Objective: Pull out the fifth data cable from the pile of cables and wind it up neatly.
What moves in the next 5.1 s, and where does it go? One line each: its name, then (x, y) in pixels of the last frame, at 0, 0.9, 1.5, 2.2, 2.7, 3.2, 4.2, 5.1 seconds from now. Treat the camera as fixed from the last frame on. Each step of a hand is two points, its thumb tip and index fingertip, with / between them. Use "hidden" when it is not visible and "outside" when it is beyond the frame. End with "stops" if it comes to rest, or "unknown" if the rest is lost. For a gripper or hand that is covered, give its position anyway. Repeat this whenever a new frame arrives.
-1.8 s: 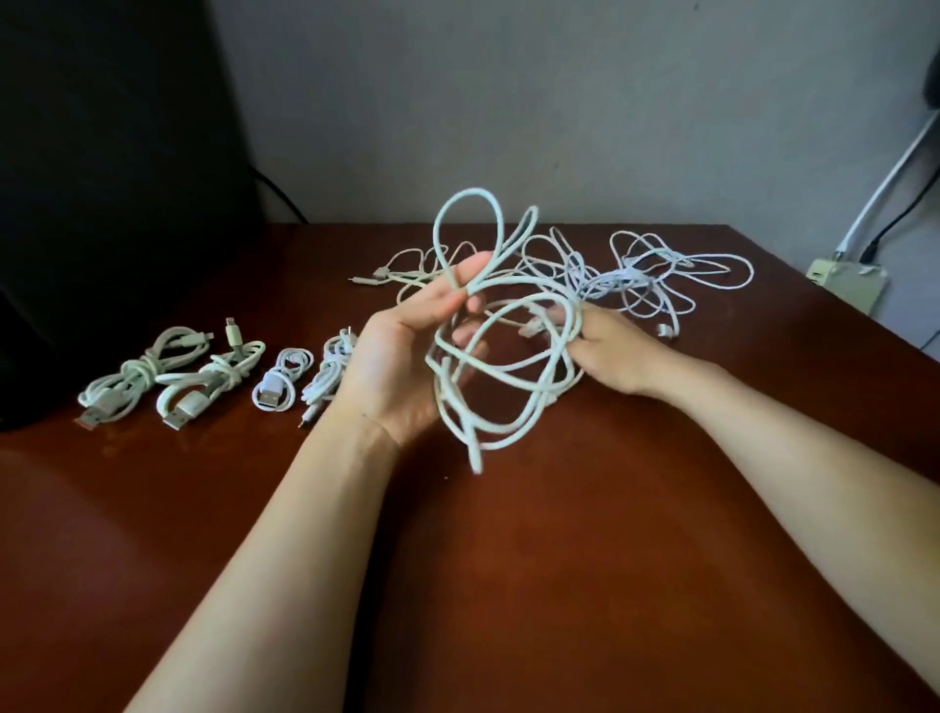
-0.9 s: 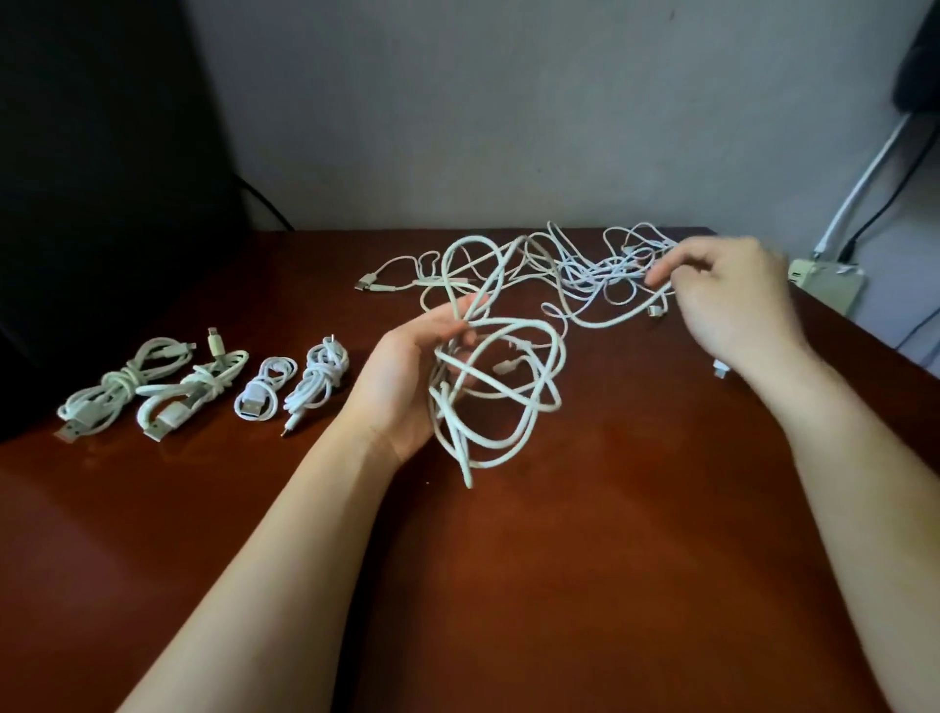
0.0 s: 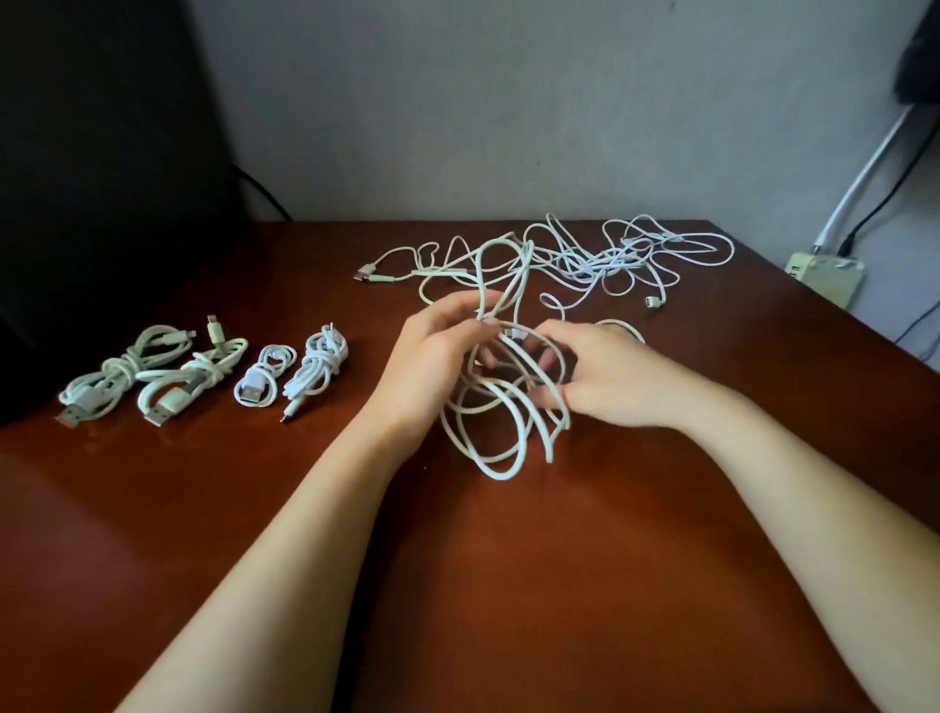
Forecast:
thick white data cable: (507, 375) (569, 269) (541, 317) (506, 322) (485, 351) (491, 320) (506, 299) (492, 314)
left hand: (492, 326)/(509, 301) (563, 375)/(531, 265) (466, 270)/(453, 243) (361, 237)/(370, 234) (378, 228)/(379, 263) (467, 246)/(491, 227) (499, 288)/(535, 300) (352, 265)/(355, 270)
right hand: (523, 388)/(522, 366) (610, 252)/(608, 251) (621, 272)/(654, 251) (573, 301)/(596, 336) (560, 285)/(548, 300) (490, 326)/(490, 367) (500, 338)/(497, 322) (601, 258)/(598, 278)

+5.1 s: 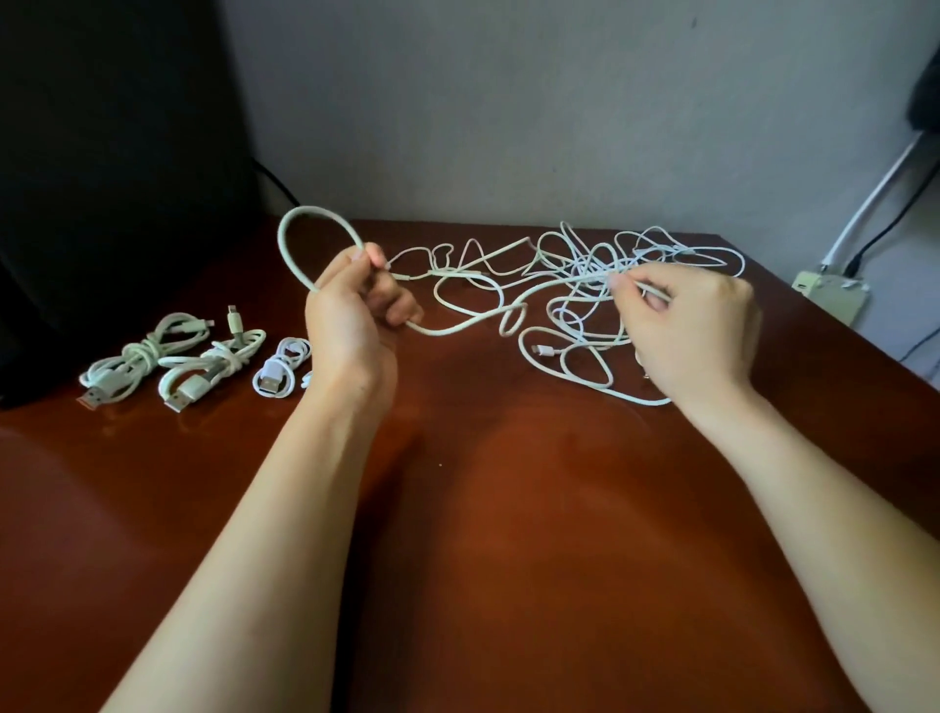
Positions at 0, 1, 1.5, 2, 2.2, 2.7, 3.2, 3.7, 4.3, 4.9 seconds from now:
thick white data cable: (511, 316) (489, 357) (515, 321) (494, 325) (486, 317) (501, 339) (513, 323) (502, 320) (511, 359) (505, 380)
left hand: (376, 262)/(381, 267) (355, 246)/(357, 251) (365, 240)/(384, 244) (354, 238)/(378, 246) (358, 238)/(382, 245) (439, 242)/(453, 257) (444, 245)/(439, 249) (419, 247)/(413, 244) (465, 247)/(473, 250) (439, 222)/(522, 277)
right hand: (621, 266)/(616, 286) (458, 448)/(459, 415) (510, 306)/(464, 401) (514, 333)/(527, 350) (531, 311)/(545, 310) (631, 252)/(598, 258) (643, 250)/(618, 242) (618, 253)/(592, 265) (571, 272)/(546, 239) (488, 337)/(496, 315)

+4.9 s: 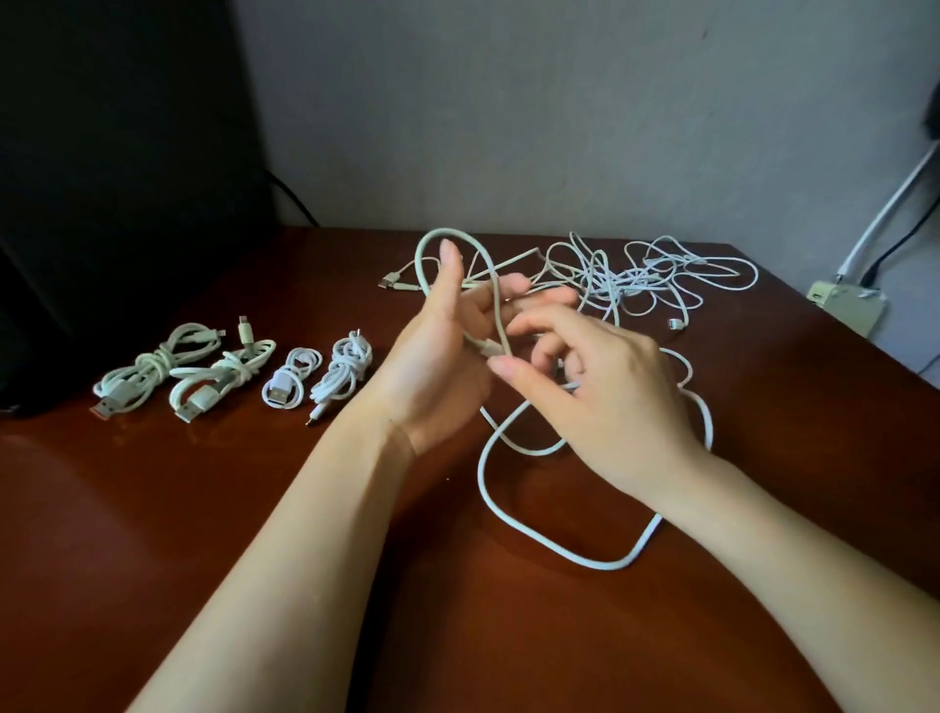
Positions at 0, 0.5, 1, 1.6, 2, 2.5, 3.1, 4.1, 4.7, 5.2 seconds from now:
thick white data cable: (514, 394) (521, 397) (508, 386) (506, 378) (519, 377) (563, 378) (554, 376) (565, 370) (547, 350) (543, 357)
left hand: (448, 235)/(531, 291) (452, 222)/(501, 202) (350, 240)/(462, 230) (359, 226)/(439, 248) (482, 215)/(582, 289) (567, 463)/(640, 417) (563, 425)/(613, 432) (591, 371)/(595, 421) (537, 286)/(583, 321) (561, 327)/(594, 320)
right hand: (497, 352)/(505, 329) (501, 352)/(516, 379) (490, 382)/(505, 384) (552, 314)/(553, 327) (545, 310)/(560, 304) (614, 255)/(618, 266) (547, 307)/(537, 331) (578, 293)/(561, 312) (583, 277)/(579, 328) (558, 282)/(547, 345)

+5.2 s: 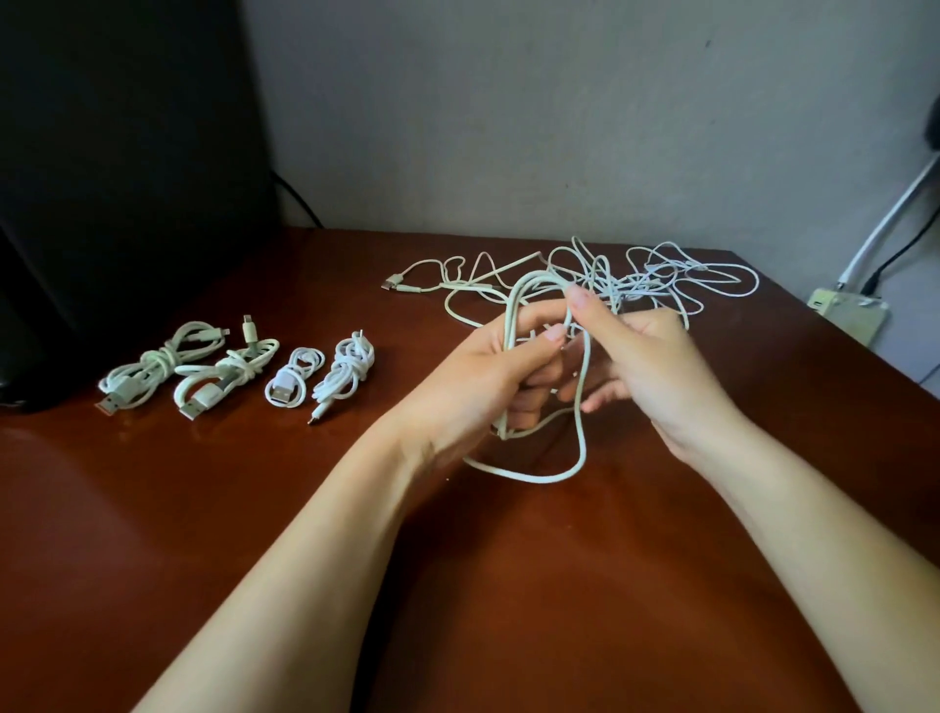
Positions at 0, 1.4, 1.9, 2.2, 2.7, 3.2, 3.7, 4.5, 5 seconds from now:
thick white data cable: (543, 360) (489, 354) (499, 372) (464, 345) (481, 353) (524, 377) (549, 376) (560, 417) (572, 397)
left hand: (562, 331)/(595, 325) (455, 243)/(456, 240) (479, 261)/(488, 265) (377, 242)/(388, 238) (419, 272)/(445, 267) (504, 266)/(561, 376) (539, 431)/(605, 384) (573, 454)/(599, 442) (580, 424)/(584, 397)
right hand: (559, 287)/(548, 349) (531, 355)/(505, 375) (509, 379)/(498, 356) (507, 429)/(488, 370) (508, 373)/(479, 371) (558, 300)/(537, 303) (573, 291)/(581, 292) (538, 320)/(544, 374) (561, 305)/(568, 354)

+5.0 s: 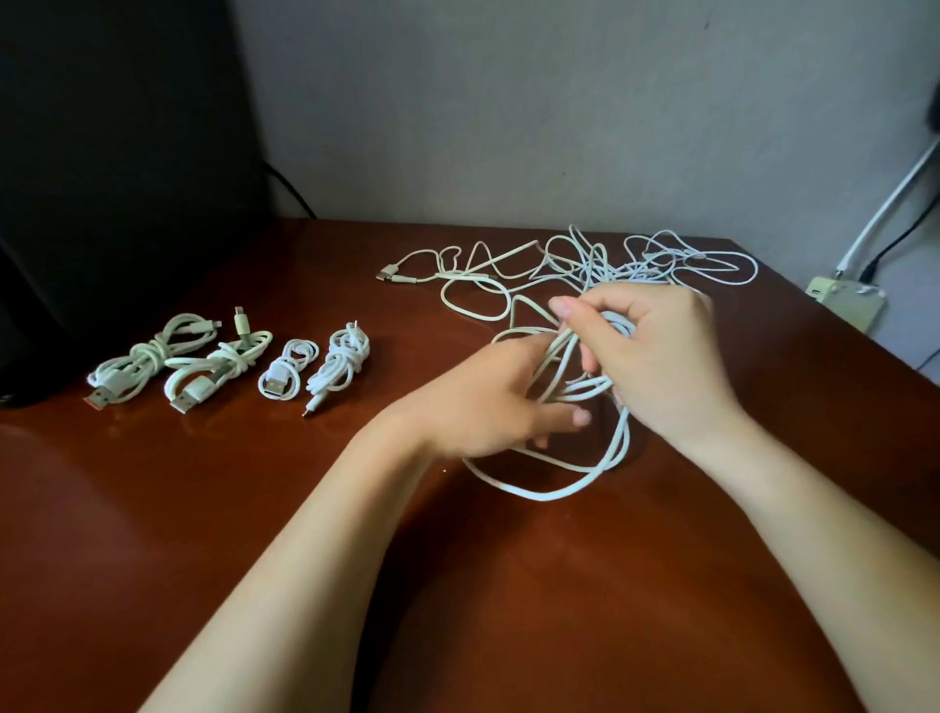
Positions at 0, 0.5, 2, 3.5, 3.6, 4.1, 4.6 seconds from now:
thick white data cable: (570, 385) (568, 395) (552, 342) (423, 286) (424, 293) (450, 300) (544, 339)
left hand: (579, 413)/(582, 385) (566, 381)/(592, 390) (591, 359)/(585, 376) (458, 235)/(464, 243) (447, 242)/(450, 255) (478, 255)/(478, 265) (584, 331)/(592, 349)
right hand: (558, 292)/(566, 342) (553, 301)/(580, 352) (627, 233)/(571, 270) (515, 375)/(518, 380) (538, 351)/(541, 361) (536, 360)/(538, 367) (598, 257)/(558, 287)

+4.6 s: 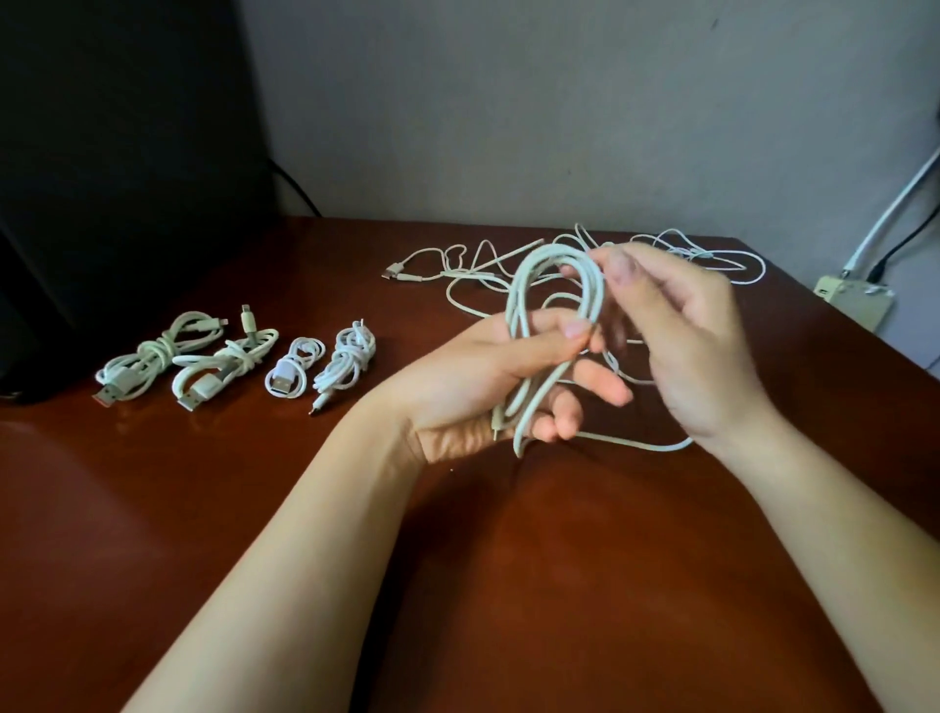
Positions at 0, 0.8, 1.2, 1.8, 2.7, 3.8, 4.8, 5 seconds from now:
thick white data cable: (552, 338) (589, 353) (611, 329) (581, 321) (441, 315) (490, 311) (552, 343) (567, 358)
left hand: (594, 331)/(601, 349) (622, 385)/(605, 340) (632, 396)/(617, 242) (532, 334)/(576, 236) (442, 277)/(467, 293) (496, 267)/(521, 285) (535, 269)/(576, 345) (588, 294)/(586, 367)
right hand: (608, 256)/(567, 286) (583, 279)/(583, 316) (613, 249)/(605, 270) (585, 258)/(576, 289) (548, 390)/(552, 402) (563, 300)/(552, 336) (594, 283)/(582, 320) (585, 283)/(573, 320)

